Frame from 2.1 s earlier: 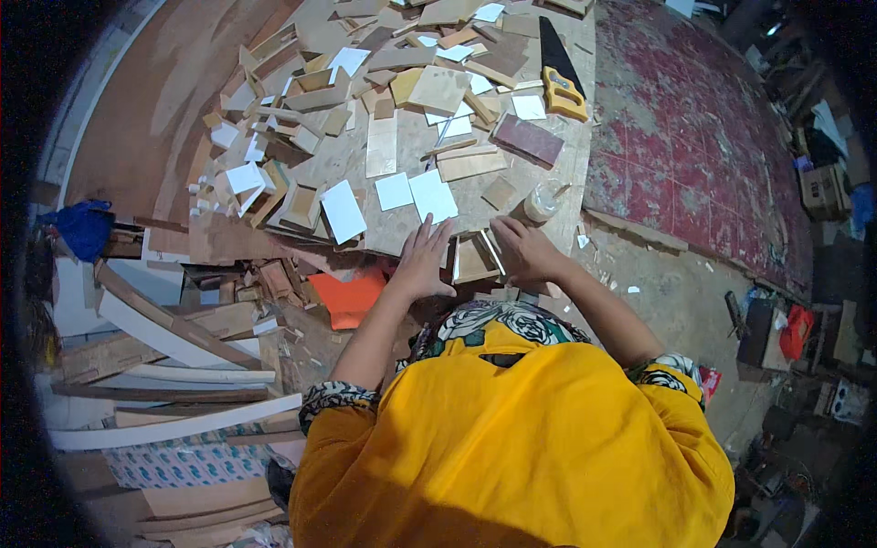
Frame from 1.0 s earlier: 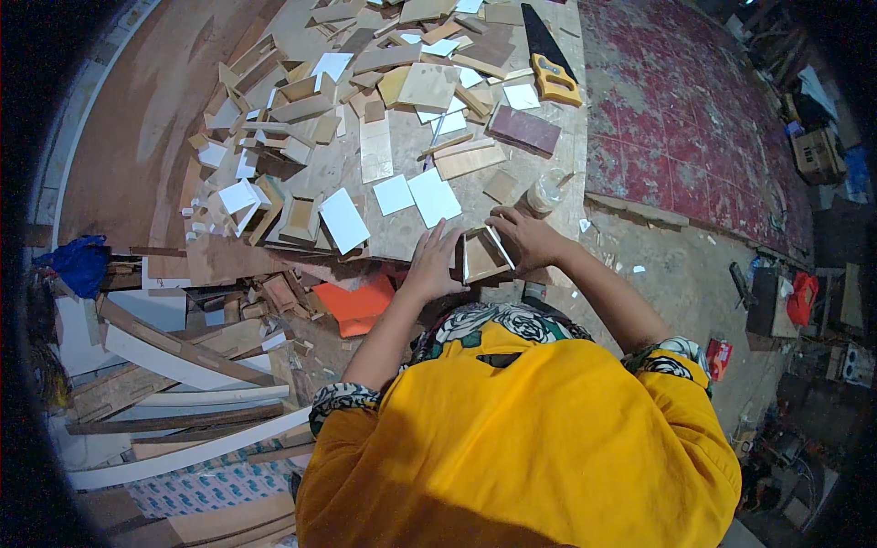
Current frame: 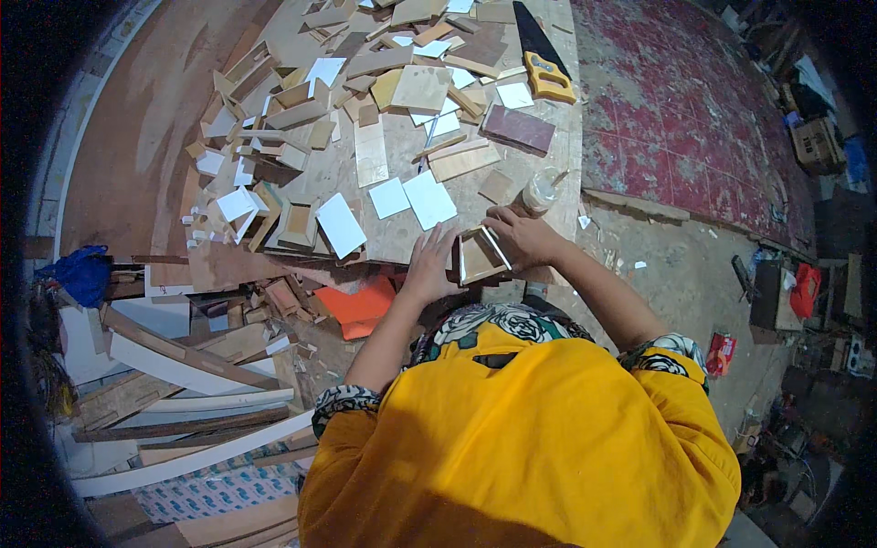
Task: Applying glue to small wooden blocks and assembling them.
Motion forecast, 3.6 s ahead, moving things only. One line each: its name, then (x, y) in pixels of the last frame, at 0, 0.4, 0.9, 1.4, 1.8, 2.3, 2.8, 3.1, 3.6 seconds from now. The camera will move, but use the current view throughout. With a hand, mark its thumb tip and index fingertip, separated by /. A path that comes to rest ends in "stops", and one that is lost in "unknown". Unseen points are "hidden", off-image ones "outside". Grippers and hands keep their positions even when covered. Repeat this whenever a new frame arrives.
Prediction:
left hand: (464, 288)/(455, 229) (463, 289)/(454, 229) (462, 295)/(449, 269) (466, 292)/(455, 280) (466, 292)/(454, 281) (460, 282)/(452, 279) (453, 272)/(452, 264) (456, 271)/(453, 266) (458, 256)/(452, 252)
right hand: (515, 266)/(488, 219) (516, 267)/(488, 219) (497, 278)/(490, 255) (487, 275)/(487, 271) (488, 275)/(489, 272) (500, 266)/(495, 252) (511, 259)/(498, 248) (509, 258)/(497, 249) (489, 247)/(500, 248)

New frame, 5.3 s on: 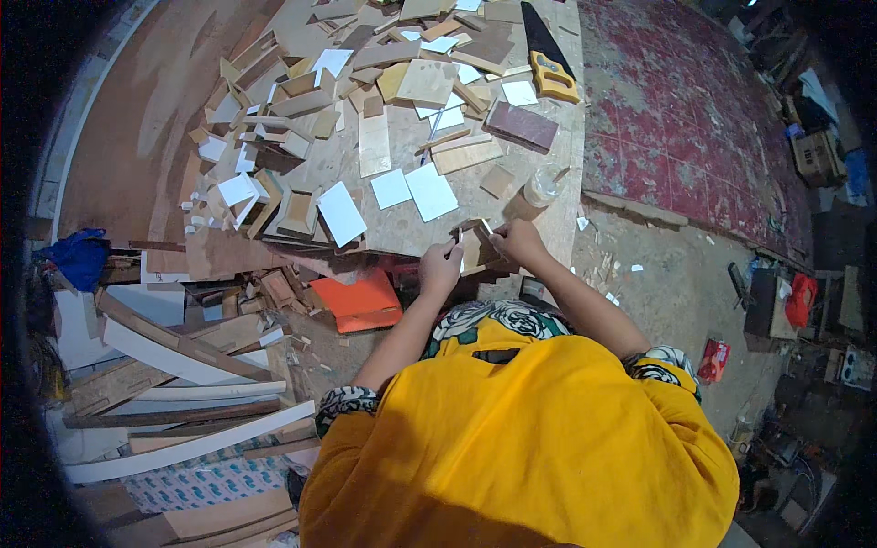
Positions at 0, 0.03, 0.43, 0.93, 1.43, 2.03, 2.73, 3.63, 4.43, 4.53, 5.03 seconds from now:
right hand: (493, 237)/(496, 238) (493, 237)/(496, 238) (492, 235)/(496, 228) (474, 262)/(472, 247) (477, 258)/(474, 249) (486, 242)/(477, 231) (480, 226)/(469, 223) (480, 226)/(471, 222) (489, 217)/(478, 197) (502, 218)/(491, 195) (505, 242)/(502, 223)

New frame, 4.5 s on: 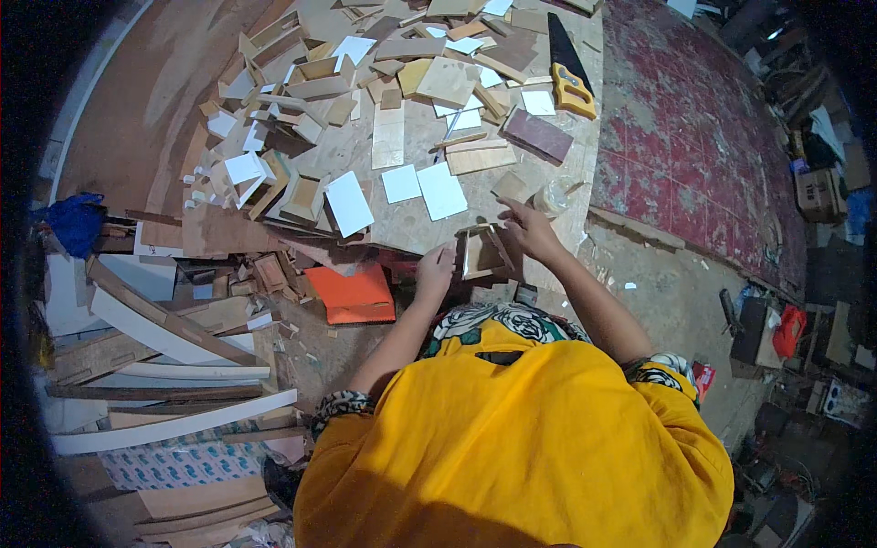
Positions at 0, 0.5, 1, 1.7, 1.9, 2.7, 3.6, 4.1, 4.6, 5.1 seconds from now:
small open wooden box: (484, 252) (485, 253) (488, 252) (492, 245) (499, 250) (489, 253) (445, 246) stops
left hand: (452, 249)/(454, 246) (464, 259)/(464, 270) (474, 258)/(475, 263) (478, 275)/(478, 250) (484, 280)/(483, 252) (479, 272)/(479, 250) (420, 246)/(436, 246) (414, 243)/(426, 241) (404, 252)/(409, 247) (369, 245)/(395, 250)
right hand: (510, 224)/(501, 200) (510, 248)/(509, 229) (512, 245)/(509, 228) (518, 264)/(516, 213) (521, 268)/(517, 209) (509, 255)/(503, 200) (514, 244)/(516, 215) (576, 249)/(589, 227) (576, 257)/(583, 256) (607, 193)/(611, 183)

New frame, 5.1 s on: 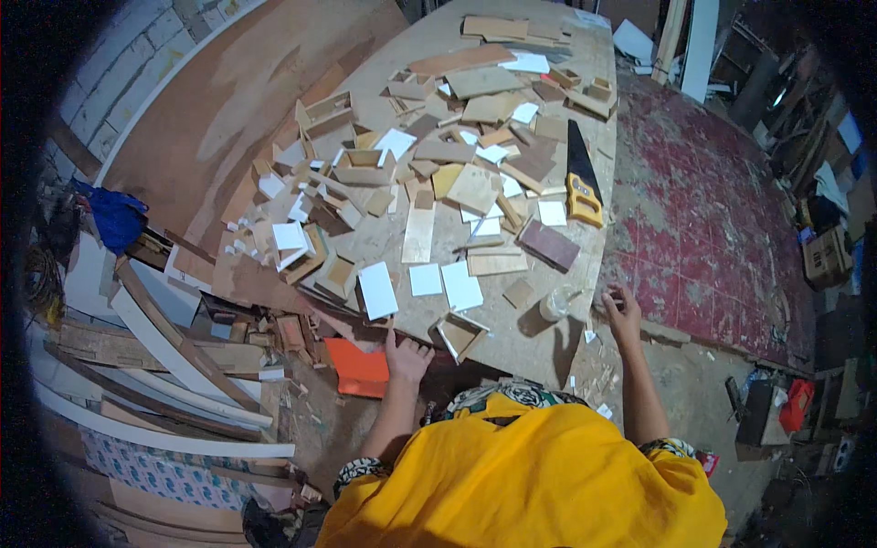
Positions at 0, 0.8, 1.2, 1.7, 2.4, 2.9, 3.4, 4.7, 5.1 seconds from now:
clear plastic glue container: (555, 306) (555, 306) (555, 306) (555, 306) (555, 306) (555, 306) (555, 306) (458, 228) (446, 202)
beige square plywood board: (474, 189) (474, 189) (474, 189) (474, 189) (474, 189) (474, 189) (469, 190) (525, 132) (528, 132)
left hand: (390, 328)/(413, 335) (406, 328)/(414, 339) (408, 326)/(411, 334) (393, 358)/(405, 357) (476, 378)/(481, 377) (484, 374)/(483, 374) (506, 368)/(484, 372) (475, 240)/(451, 234) (462, 217)/(432, 211)
right hand: (604, 296)/(609, 286) (560, 362)/(565, 356) (569, 355)/(571, 361) (603, 316)/(605, 313) (597, 259)/(601, 265) (564, 220)/(559, 218) (478, 185)/(476, 157) (507, 153)/(496, 130) (515, 229)/(494, 208)

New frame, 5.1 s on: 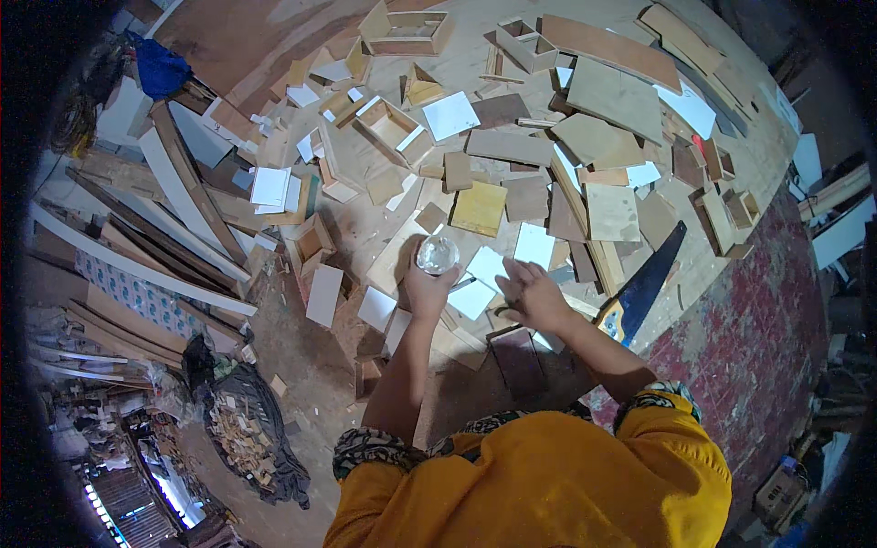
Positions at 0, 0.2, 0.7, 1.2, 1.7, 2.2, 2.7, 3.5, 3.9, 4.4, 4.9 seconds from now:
white panel with printed wooden back: (533, 248) (526, 252) (546, 262) (454, 378) (439, 394) (449, 418) (423, 423) (535, 305) (547, 285) stops
white panel with plain wooden back: (449, 115) (449, 115) (449, 115) (449, 115) (449, 115) (449, 115) (449, 115) (449, 115) (449, 115) (442, 116) (474, 157)
left hand: (458, 268)/(429, 241) (457, 272)/(427, 242) (471, 371)/(458, 345) (433, 378)/(441, 367) (414, 401)/(419, 392) (422, 420)/(425, 408) (423, 409)/(427, 411) (331, 384)/(336, 376) (334, 381)/(339, 379) (329, 397)/(332, 393) (315, 378)/(321, 374)
right hand: (508, 314)/(505, 275) (524, 281)/(534, 238) (558, 261)/(561, 242) (496, 382)/(480, 376) (468, 393)/(466, 391) (468, 391)/(460, 382) (443, 415)/(439, 404) (550, 295)/(555, 293) (521, 193)/(525, 183) (454, 132)/(478, 107) (498, 133)/(500, 144)

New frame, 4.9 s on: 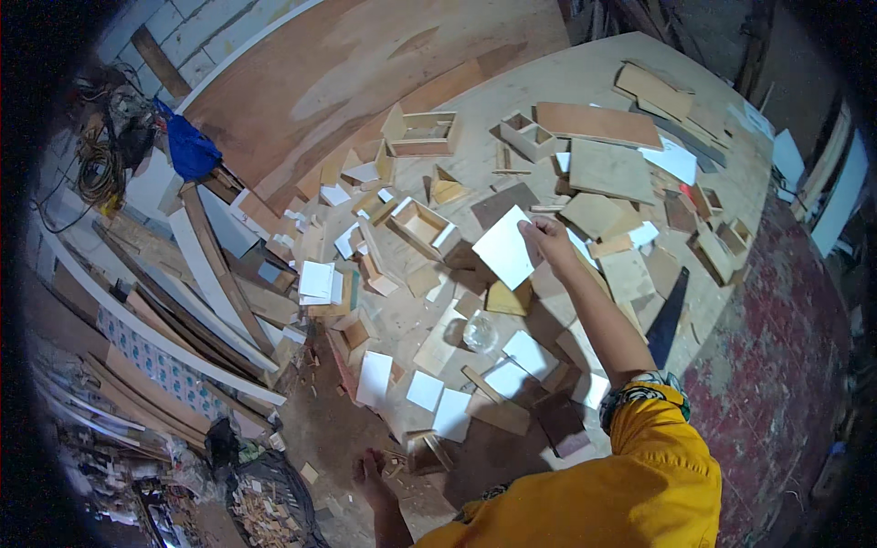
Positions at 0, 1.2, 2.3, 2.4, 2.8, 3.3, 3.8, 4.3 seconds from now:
white panel with plain wooden back: (508, 248) (463, 498) (432, 480) (429, 474) (427, 463) (426, 457) stops
left hand: (367, 456)/(373, 452) (459, 500)/(464, 491) (418, 476)/(421, 470) (416, 471)/(417, 464) (413, 462)/(408, 450) stops
right hand: (524, 224)/(526, 234) (493, 491)/(491, 490) (463, 476)/(468, 475) (463, 471)/(468, 471) (458, 460)/(465, 460) (459, 455)/(464, 451) stops

